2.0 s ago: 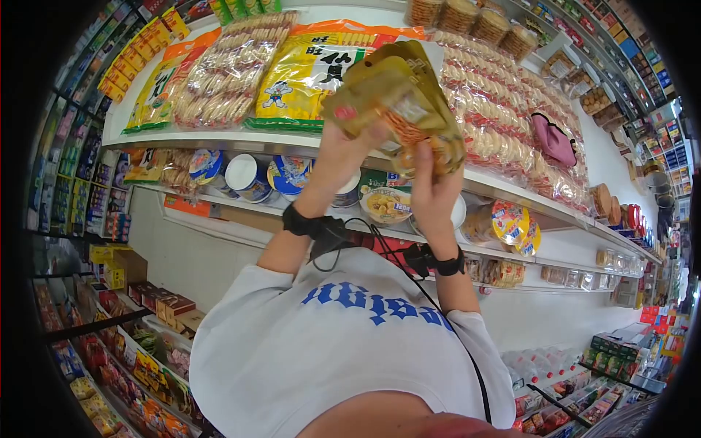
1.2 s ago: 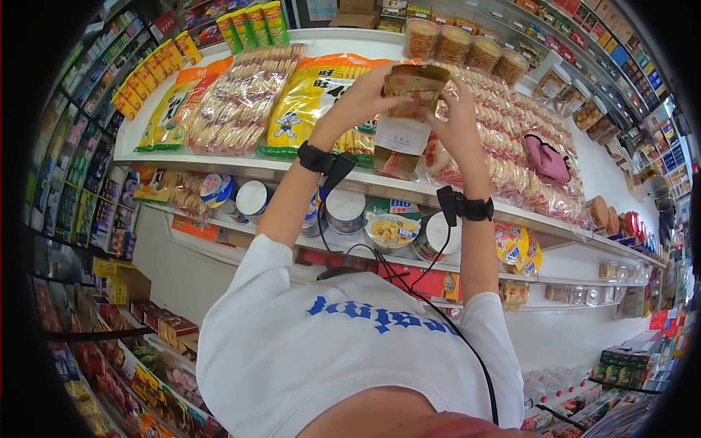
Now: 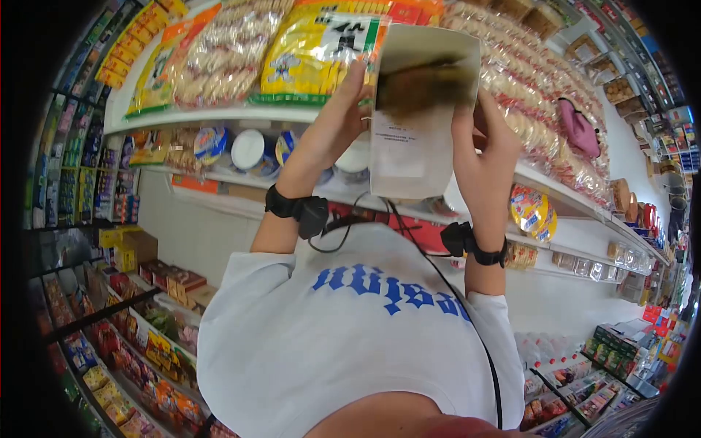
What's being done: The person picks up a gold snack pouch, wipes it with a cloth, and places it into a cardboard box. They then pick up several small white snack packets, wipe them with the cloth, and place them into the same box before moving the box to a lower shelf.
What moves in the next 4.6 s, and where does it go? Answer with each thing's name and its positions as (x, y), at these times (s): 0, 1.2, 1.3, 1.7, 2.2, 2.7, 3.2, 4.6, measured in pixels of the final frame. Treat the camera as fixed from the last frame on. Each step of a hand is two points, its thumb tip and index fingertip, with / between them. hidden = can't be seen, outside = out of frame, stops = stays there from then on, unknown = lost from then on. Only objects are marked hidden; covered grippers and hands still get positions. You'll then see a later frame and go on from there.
bunch of gold snack pouches: (422, 88) (310, 242) (321, 247) (438, 314) (455, 371) (416, 402) outside (536, 424)
gold cardboard display box: (422, 115) (333, 216) (342, 225) (403, 296) (425, 342) (402, 374) (424, 413) (526, 411)
left hand: (356, 69)/(387, 66) (292, 171)/(318, 177) (299, 178)/(328, 183) (395, 259)/(413, 264) (439, 329)/(447, 333) (426, 365)/(424, 372) (444, 409)/(440, 411) (542, 400)/(533, 406)
right hand: (463, 105)/(463, 86) (323, 232)/(302, 214) (336, 239)/(316, 216) (450, 324)/(463, 308) (465, 377)/(488, 368) (423, 410)/(436, 404) outside outside

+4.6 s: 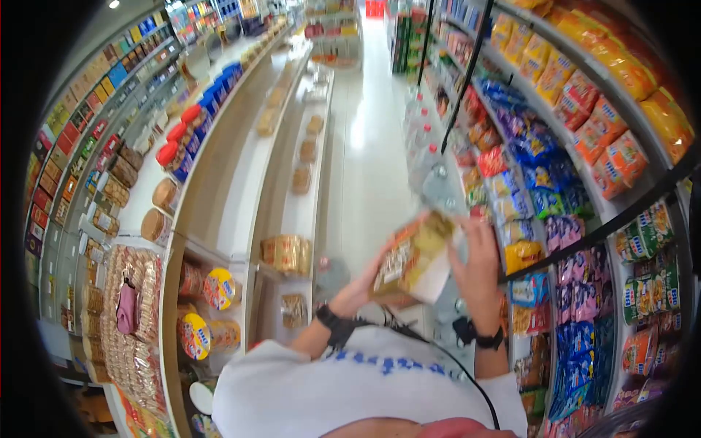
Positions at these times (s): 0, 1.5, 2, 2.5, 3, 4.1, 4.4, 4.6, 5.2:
bunch of gold snack pouches: (427, 243) (447, 92) (416, 72) (430, 60) (444, 68) (406, 40) (395, 35) (395, 32) (395, 39)
gold cardboard display box: (414, 261) (433, 98) (404, 77) (416, 69) (437, 69) (397, 50) (393, 49) stops
left hand: (388, 243)/(408, 245) (426, 87)/(434, 97) (399, 68)/(406, 78) (412, 65)/(418, 74) (431, 66)/(437, 74) (394, 43)/(400, 50) (390, 41)/(395, 48) stops
right hand: (458, 239)/(461, 221) (438, 94)/(444, 90) (408, 75)/(413, 72) (429, 61)/(435, 56) (454, 62)/(459, 57) (404, 43)/(407, 38) (403, 36)/(407, 32) (405, 32)/(408, 30) (403, 37)/(408, 36)

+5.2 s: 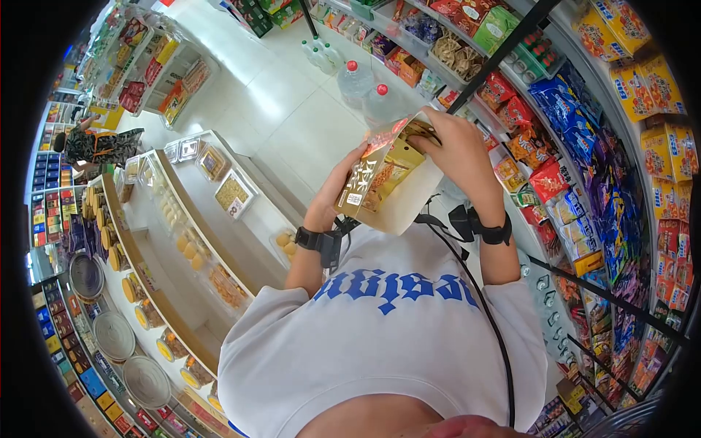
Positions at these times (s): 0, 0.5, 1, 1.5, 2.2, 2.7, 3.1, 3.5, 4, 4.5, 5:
bunch of gold snack pouches: (396, 162) (393, 169) (398, 178) (409, 187) (404, 134) (426, 131) (441, 132) (446, 135) (382, 127) (357, 119) (351, 121)
gold cardboard display box: (389, 175) (383, 182) (385, 190) (391, 196) (395, 144) (398, 155) (408, 159) (415, 165) (381, 139) (355, 125) (355, 126)
left hand: (362, 143)/(381, 150) (358, 145)/(379, 152) (364, 153)/(383, 157) (373, 155)/(392, 159) (367, 129)/(389, 128) (375, 125)/(398, 134) (385, 130)/(406, 140) (391, 134)/(414, 144) (344, 123)/(372, 113) (317, 131)/(348, 121) (319, 134)/(338, 132)
right hand: (418, 139)/(423, 119) (418, 155)/(424, 99) (415, 180)/(431, 123) (416, 195)/(440, 132) (455, 131)/(463, 110) (427, 135)/(431, 114) (433, 138)/(442, 129) (441, 141)/(454, 132) (450, 123)/(461, 100) (397, 140)/(387, 161) (386, 149)/(382, 148)

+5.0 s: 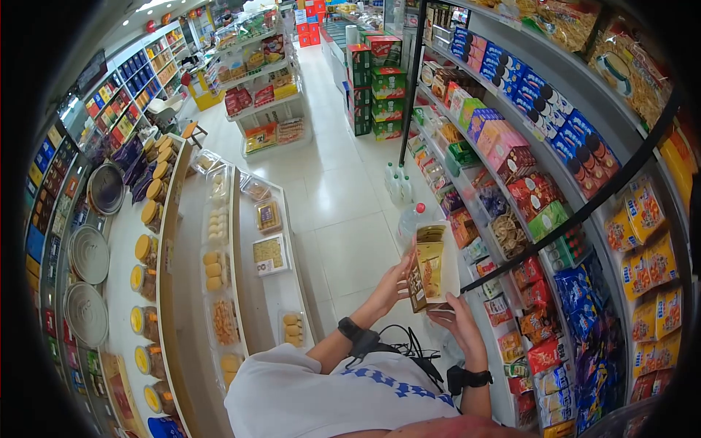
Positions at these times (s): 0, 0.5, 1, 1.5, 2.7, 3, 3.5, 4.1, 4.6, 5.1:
bunch of gold snack pouches: (430, 263) (455, 271) (508, 293) (489, 330) (507, 329) hidden hidden hidden hidden hidden
gold cardboard display box: (432, 267) (463, 273) (523, 292) (494, 326) (501, 327) (502, 325) stops
left hand: (405, 261)/(412, 265) (449, 272)/(429, 259) (481, 295)/(471, 285) (454, 305)/(452, 307) (429, 321)/(430, 328) (431, 322)/(432, 329) (432, 323)/(432, 330) (434, 323)/(434, 330) (430, 326)/(430, 333) (423, 330)/(425, 336)
right hand: (450, 294)/(442, 292) (477, 298)/(467, 297) (514, 318)/(506, 317) (488, 346)/(480, 345) (498, 339)/(491, 340) (504, 335)/(497, 337) (503, 331)/(498, 331) (497, 313)/(487, 317) (490, 304)/(484, 306) (490, 306)/(484, 305)

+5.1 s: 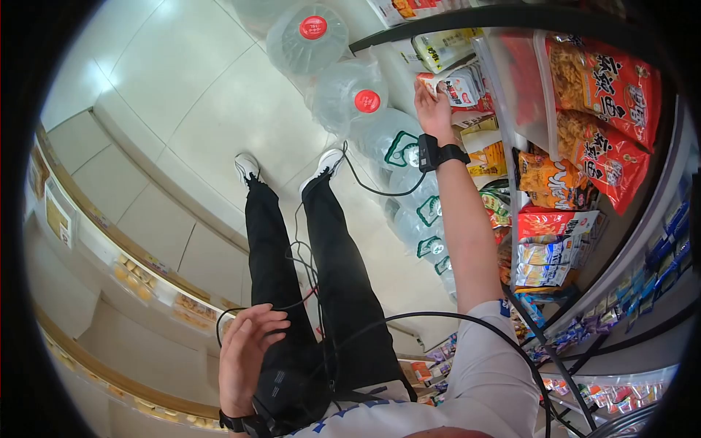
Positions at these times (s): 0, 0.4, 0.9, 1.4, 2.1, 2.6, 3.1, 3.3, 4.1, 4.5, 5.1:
white and orange box of snack packets: (456, 91) (446, 95) (429, 126) (412, 368) (499, 413) (458, 420) (449, 428) (453, 428) (448, 420) (426, 431) outside
right hand: (437, 88)/(421, 83) (426, 97)/(410, 93) (399, 146)/(390, 136) (402, 356)/(388, 353) (471, 417)/(468, 406) (439, 429)/(436, 422) outside/(431, 433) outside/(429, 433) outside outside outside

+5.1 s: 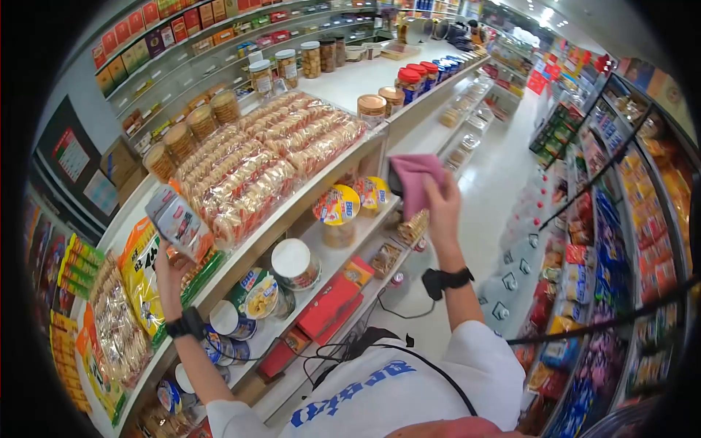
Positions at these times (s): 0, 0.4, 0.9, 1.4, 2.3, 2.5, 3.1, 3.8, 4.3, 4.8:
white and orange box of snack packets: (179, 222) (183, 216) (178, 222) (189, 233) stops
pink cloth with black trim: (415, 183) (443, 264) (390, 265) (356, 240) (255, 311) (244, 324) (258, 330) (298, 276) (301, 289) (277, 315)
small white and orange snack packet: hidden hidden (170, 231) (236, 267) (230, 366) (231, 380) (216, 354) (290, 312) (301, 307) (272, 333)
left hand: (163, 242)/(172, 239) (160, 237)/(157, 230) (168, 231)/(158, 226) (218, 259)/(208, 244) (212, 350)/(215, 340) (209, 365)/(214, 356) (209, 374)/(198, 352) (286, 304)/(285, 295) (294, 295)/(288, 287) (255, 323)/(253, 313)
right hand: (426, 179)/(432, 167) (461, 268)/(458, 255) (395, 267)/(393, 252) (360, 255)/(354, 237) (238, 345)/(235, 338) (225, 355)/(221, 345) (243, 362)/(232, 339) (306, 270)/(292, 264) (313, 287)/(299, 286) (292, 322)/(278, 314)

